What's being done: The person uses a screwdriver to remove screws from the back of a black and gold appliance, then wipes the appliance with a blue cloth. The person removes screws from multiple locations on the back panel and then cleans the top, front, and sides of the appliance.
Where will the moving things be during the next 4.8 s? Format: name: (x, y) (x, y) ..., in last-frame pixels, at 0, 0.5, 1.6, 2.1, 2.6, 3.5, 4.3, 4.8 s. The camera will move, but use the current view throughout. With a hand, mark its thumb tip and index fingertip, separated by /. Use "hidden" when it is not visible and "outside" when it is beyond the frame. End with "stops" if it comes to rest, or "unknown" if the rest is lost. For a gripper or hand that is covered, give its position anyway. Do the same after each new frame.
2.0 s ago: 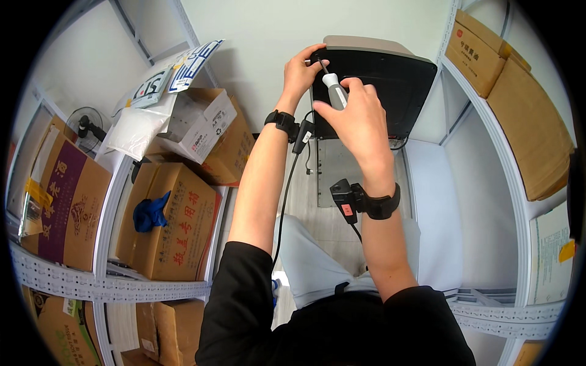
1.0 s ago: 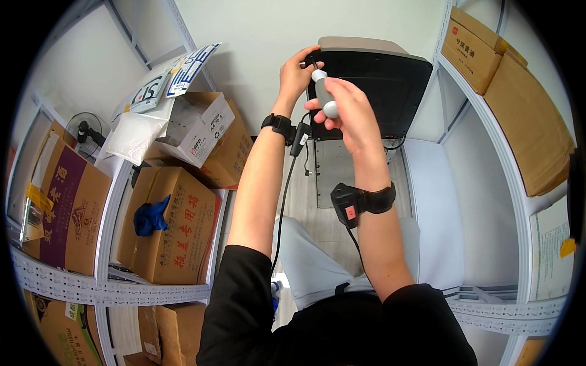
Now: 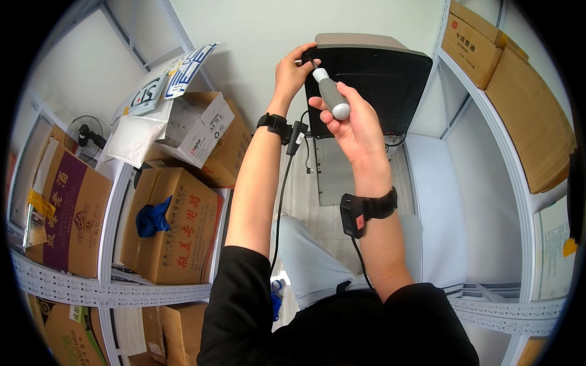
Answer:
grey and white screwdriver: (326, 85) (383, 93) (389, 201) (385, 202) (417, 174) (385, 173) stops
small dark screw: hidden hidden (389, 188) (386, 191) (424, 157) (350, 107) (349, 111) (350, 112)
left hand: (320, 61)/(314, 44) (318, 60)/(311, 43) (381, 211)/(381, 211) (370, 230)/(370, 232) (377, 190)/(378, 192) (352, 107)/(358, 102) stops
right hand: (342, 80)/(324, 86) (389, 104)/(387, 93) (388, 200)/(387, 204) (384, 200)/(383, 205) (415, 178)/(415, 179) (392, 192)/(391, 177) (395, 189)/(390, 176) (405, 186)/(394, 174)

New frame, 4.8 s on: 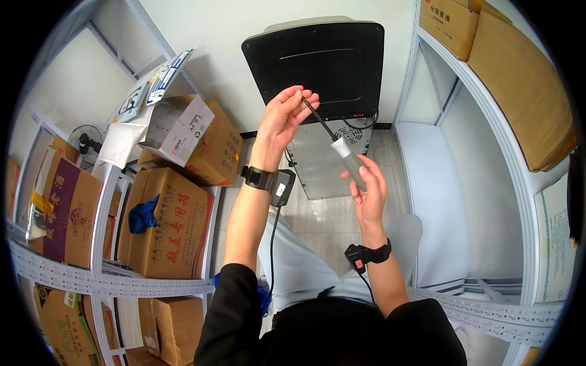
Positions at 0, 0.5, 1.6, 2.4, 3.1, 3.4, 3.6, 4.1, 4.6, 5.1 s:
grey and white screwdriver: (344, 152) (343, 128) (337, 59) (336, 64) (338, 66) (343, 61) (341, 65) (338, 62) (348, 56) (347, 55)
small dark screw: (302, 96) (305, 77) (315, 32) (318, 33) stops
left hand: (297, 92)/(301, 86) (299, 70)/(306, 68) (313, 37)/(308, 25) stops
right hand: (364, 167)/(353, 155) (344, 151)/(357, 133) (340, 78)/(349, 61) (346, 66)/(339, 70) (355, 69)/(339, 74) (365, 63)/(341, 67) (359, 66)/(347, 73) (357, 61)/(342, 66) (372, 57)/(355, 64) (372, 51)/(347, 59)

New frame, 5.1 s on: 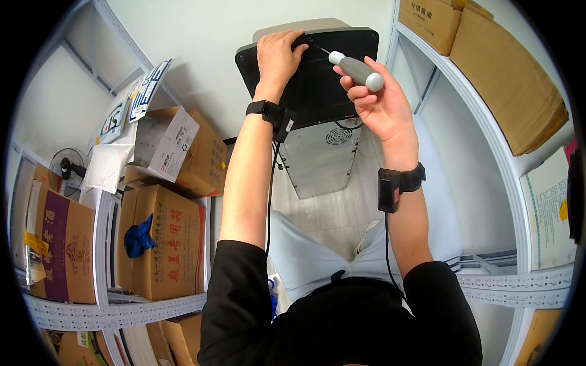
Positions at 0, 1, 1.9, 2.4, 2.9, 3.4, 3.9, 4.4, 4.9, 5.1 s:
grey and white screwdriver: (344, 62) (406, 93) (416, 127) (354, 97) (230, 116) (100, 91) (47, 139) (88, 191) (91, 195) (89, 197)
left hand: (305, 44)/(300, 31) (278, 58)/(276, 44) (393, 100)/(399, 103) (363, 95)/(352, 80) (237, 112)/(224, 113) (106, 88)/(96, 90) (52, 137)/(49, 139) (96, 187)/(83, 195) (99, 191)/(90, 193) (99, 191)/(91, 194)
right hand: (369, 58)/(343, 66) (407, 110)/(394, 90) (419, 145)/(428, 129) (365, 123)/(365, 103) (247, 142)/(247, 126) (113, 113)/(117, 105) (57, 160)/(61, 157) (143, 117)/(148, 118) (138, 161)/(151, 169) (123, 163)/(137, 179)

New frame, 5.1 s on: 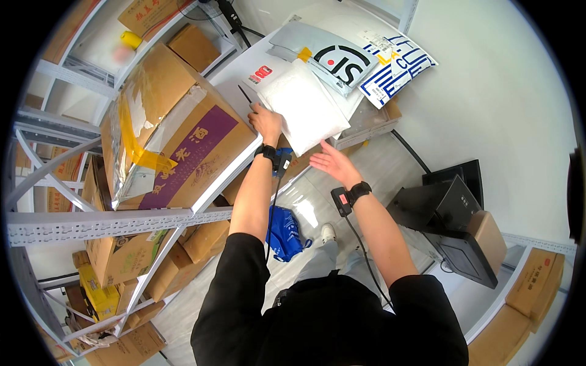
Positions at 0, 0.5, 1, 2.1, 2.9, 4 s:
blue cloth: (285, 153) (285, 153) (285, 153) (274, 158) (329, 190) (459, 282)
white padded mailer: (303, 106) (284, 89) (276, 79) stops
left hand: (269, 113)/(256, 104) (270, 116)/(260, 109) (270, 113)/(261, 108) (275, 164)/(267, 159) (305, 186)/(305, 182) (459, 279)/(461, 274)
right hand: (324, 141)/(318, 147) (307, 110)/(313, 116) (323, 111)/(324, 110) (355, 180)/(352, 176) (360, 185)/(361, 166) (475, 289)/(480, 279)

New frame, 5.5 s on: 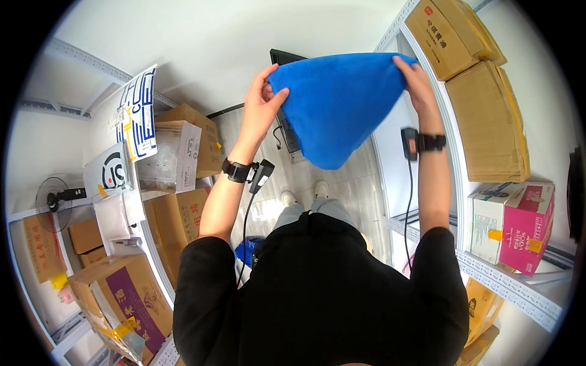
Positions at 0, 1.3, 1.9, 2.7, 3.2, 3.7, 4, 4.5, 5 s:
blue cloth: (337, 102) (381, 103) (362, 114) (375, 98) (336, 101) (369, 102) (402, 78) (435, 47) (400, 43)
left hand: (287, 91)/(278, 68) (295, 132)/(280, 113) (285, 125)/(282, 120) (296, 131)/(289, 113) (295, 131)/(288, 115) (296, 133)/(290, 117) (293, 134)/(287, 119) (271, 125)/(267, 124) (264, 165)/(258, 172)
right hand: (395, 58)/(394, 63) (364, 89)/(359, 78) (288, 115)/(287, 108) (385, 62)/(383, 61) (306, 94)/(301, 75) (375, 75)/(376, 69) (422, 58)/(413, 57) (357, 84)/(345, 78) (368, 48)/(358, 50)

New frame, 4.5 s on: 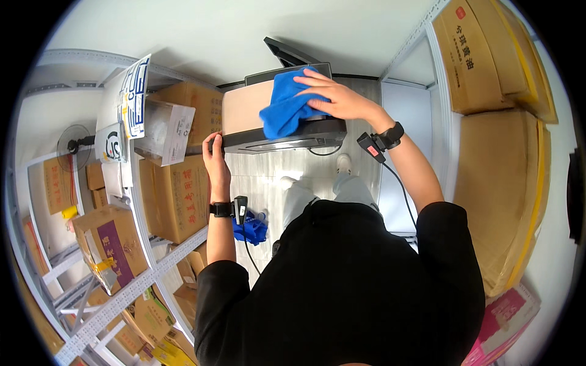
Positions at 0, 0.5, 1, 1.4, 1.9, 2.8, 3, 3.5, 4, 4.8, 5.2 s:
blue cloth: (291, 101) (350, 68) (331, 64) (327, 70) (323, 72) (296, 86) stops
small silver screw: hidden hidden hidden hidden hidden (307, 62) (300, 51) (287, 101) (288, 110) (143, 169) (129, 189)
left hand: (216, 137)/(217, 133) (223, 164)/(227, 163) (263, 159)/(271, 155) (266, 168)/(274, 163) (188, 174)/(189, 167) (208, 144)/(205, 137) (217, 131)/(209, 123) (281, 103)/(284, 92) (280, 109)/(282, 100) (140, 173)/(140, 169) (130, 190)/(130, 189)
right hand: (310, 103)/(296, 94) (365, 49)/(356, 50) (333, 52)/(335, 49) (327, 60)/(331, 60) (329, 63)/(331, 67) (309, 64)/(311, 62) (304, 55)/(308, 49) (294, 106)/(296, 93) (296, 115)/(294, 105) (215, 124)/(212, 116) (207, 118)/(204, 110)

